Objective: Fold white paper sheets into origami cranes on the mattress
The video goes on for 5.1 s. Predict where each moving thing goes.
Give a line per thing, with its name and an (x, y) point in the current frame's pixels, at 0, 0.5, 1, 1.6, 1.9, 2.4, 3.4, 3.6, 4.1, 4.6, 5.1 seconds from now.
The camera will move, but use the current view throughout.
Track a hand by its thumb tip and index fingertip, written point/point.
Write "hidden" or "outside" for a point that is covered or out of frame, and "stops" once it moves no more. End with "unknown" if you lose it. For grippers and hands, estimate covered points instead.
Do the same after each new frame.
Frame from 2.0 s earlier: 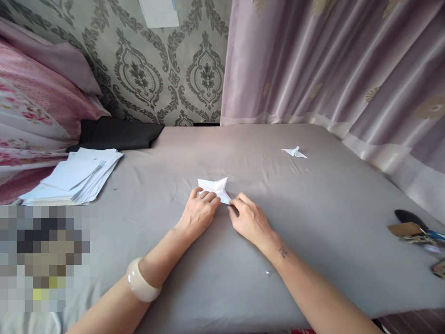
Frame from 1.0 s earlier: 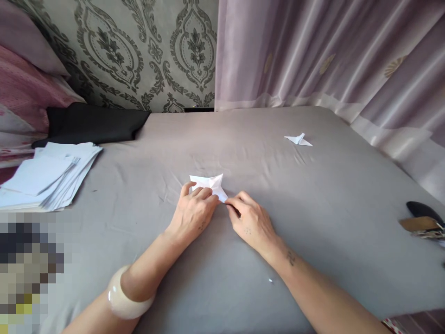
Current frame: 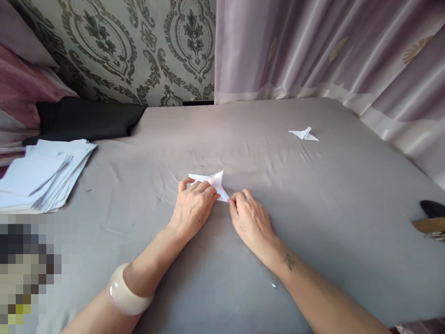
partly folded white paper crane: (212, 183) (214, 184) (213, 183) (212, 182) (212, 184) (206, 187) (198, 188) (197, 188) (196, 187) stops
left hand: (217, 192)/(214, 199) (217, 192)/(213, 199) (216, 192)/(213, 196) (206, 186)/(206, 191) (206, 185)/(206, 190) (192, 200)/(200, 202) (194, 223)/(193, 211) (190, 220)/(193, 214) (187, 206)/(191, 208) (187, 205)/(189, 210) (197, 217)/(201, 218)
right hand: (233, 201)/(233, 208) (243, 201)/(235, 201) (227, 218)/(218, 206) (213, 212)/(214, 194) (216, 214)/(218, 199) (220, 207)/(215, 201) (207, 206)/(208, 211) (205, 203)/(210, 211) (203, 197)/(207, 203) stops

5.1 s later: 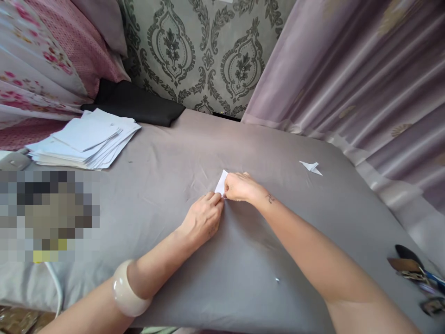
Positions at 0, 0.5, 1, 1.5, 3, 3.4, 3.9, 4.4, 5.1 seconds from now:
partly folded white paper crane: (222, 183) (231, 186) (230, 185) (226, 186) (226, 186) (225, 186) (224, 186) (224, 187) (240, 195)
left hand: (220, 208)/(221, 212) (228, 210)/(226, 200) (227, 211)/(228, 197) (225, 214)/(229, 199) (216, 195)/(215, 188) (211, 193)/(210, 186) (204, 185)/(202, 182) (208, 193)/(218, 192) (227, 213)/(241, 207)
right hand: (228, 194)/(228, 197) (255, 190)/(250, 192) (241, 201)/(232, 194) (237, 208)/(230, 195) (226, 214)/(222, 199) (224, 213)/(220, 198) (210, 214)/(210, 199) (227, 214)/(223, 203) (250, 201)/(250, 188)

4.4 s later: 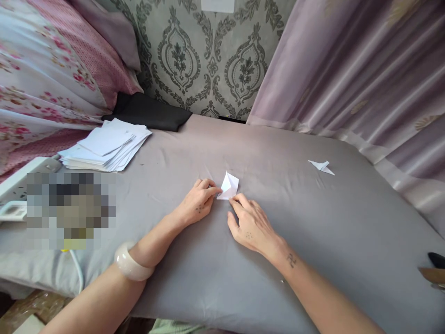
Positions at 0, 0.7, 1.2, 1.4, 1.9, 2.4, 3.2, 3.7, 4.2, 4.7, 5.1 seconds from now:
partly folded white paper crane: (229, 186) (244, 195) (251, 196) (248, 192) (245, 191) (245, 188) stops
left hand: (213, 192)/(223, 192) (232, 212)/(246, 207) (242, 204)/(245, 204) (242, 202)/(242, 205) (246, 206)/(243, 211) (252, 201)/(245, 207) (253, 199)/(244, 206) (253, 200)/(244, 205) (253, 199)/(244, 206) (252, 199)/(244, 207) (248, 200)/(243, 202)
right hand: (232, 213)/(228, 203) (255, 201)/(255, 188) (265, 196)/(260, 183) (266, 205)/(253, 199) (265, 212)/(253, 209) (261, 207)/(257, 209) (265, 205)/(262, 207) (269, 213)/(253, 206) (273, 211)/(259, 207) (266, 215)/(252, 208) (256, 218)/(252, 211)

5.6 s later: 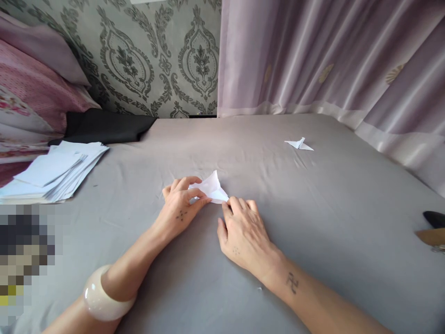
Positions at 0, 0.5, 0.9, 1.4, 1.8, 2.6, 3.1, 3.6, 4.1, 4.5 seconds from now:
partly folded white paper crane: (212, 188) (212, 189) (213, 187) (213, 189) (209, 192) (199, 189) (195, 189) (193, 188) (192, 186) (189, 188)
left hand: (208, 198)/(206, 202) (207, 194)/(204, 197) (208, 191)/(206, 193) (205, 192)/(205, 194) (192, 202)/(198, 206) (184, 224)/(186, 213) (184, 210)/(186, 213) (184, 205)/(183, 212) (182, 208)/(184, 212) (175, 210)/(180, 210)
right hand: (223, 219)/(222, 211) (221, 219)/(221, 207) (216, 218)/(216, 201) (213, 218)/(218, 203) (223, 211)/(221, 207) (201, 209)/(203, 214) (195, 202)/(201, 208) (194, 200)/(203, 207) stops

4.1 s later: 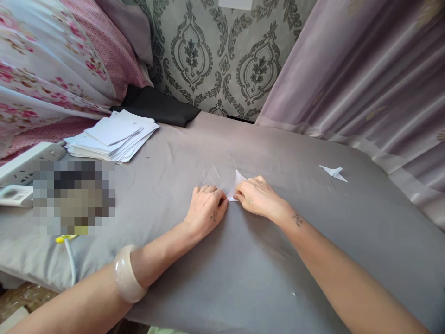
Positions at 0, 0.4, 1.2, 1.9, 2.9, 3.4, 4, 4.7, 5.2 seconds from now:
partly folded white paper crane: (237, 184) (234, 185) (234, 185) (236, 182) (239, 186) (245, 189) (240, 187) stops
left hand: (224, 201)/(223, 205) (219, 201)/(221, 203) (224, 200)/(224, 205) (228, 207)/(232, 211) (241, 217)/(237, 204) (240, 216)/(241, 201) (239, 218)/(239, 203) (231, 210)/(233, 206) (222, 202)/(223, 203)
right hand: (237, 195)/(241, 203) (237, 195)/(242, 203) (238, 195)/(242, 203) (244, 197)/(240, 202) (245, 197)/(250, 204) (262, 201)/(253, 197) (253, 212)/(240, 201) (253, 215)/(238, 203) (249, 217)/(234, 205)

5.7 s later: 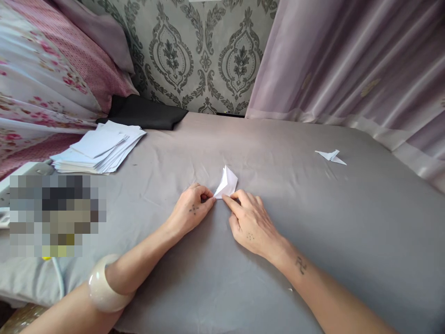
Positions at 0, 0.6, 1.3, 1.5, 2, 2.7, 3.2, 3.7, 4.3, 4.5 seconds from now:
partly folded white paper crane: (227, 184) (227, 184) (227, 184) (229, 184) (231, 185) (265, 176) (268, 190) (267, 204) (263, 210) (258, 201)
left hand: (214, 198)/(213, 201) (205, 198)/(211, 200) (209, 196)/(212, 197) (217, 195)/(213, 198) (218, 195)/(215, 191) (253, 171)/(249, 169) (269, 185)/(264, 185) (270, 188)/(269, 184) (260, 184)/(257, 188) (263, 186)/(260, 190)
right hand: (237, 214)/(222, 197) (238, 214)/(219, 200) (243, 214)/(223, 204) (245, 213)/(226, 205) (257, 203)/(248, 192) (274, 196)/(270, 186) (273, 207)/(271, 208) (286, 202)/(266, 185) (260, 218)/(257, 209) (266, 206)/(262, 214)

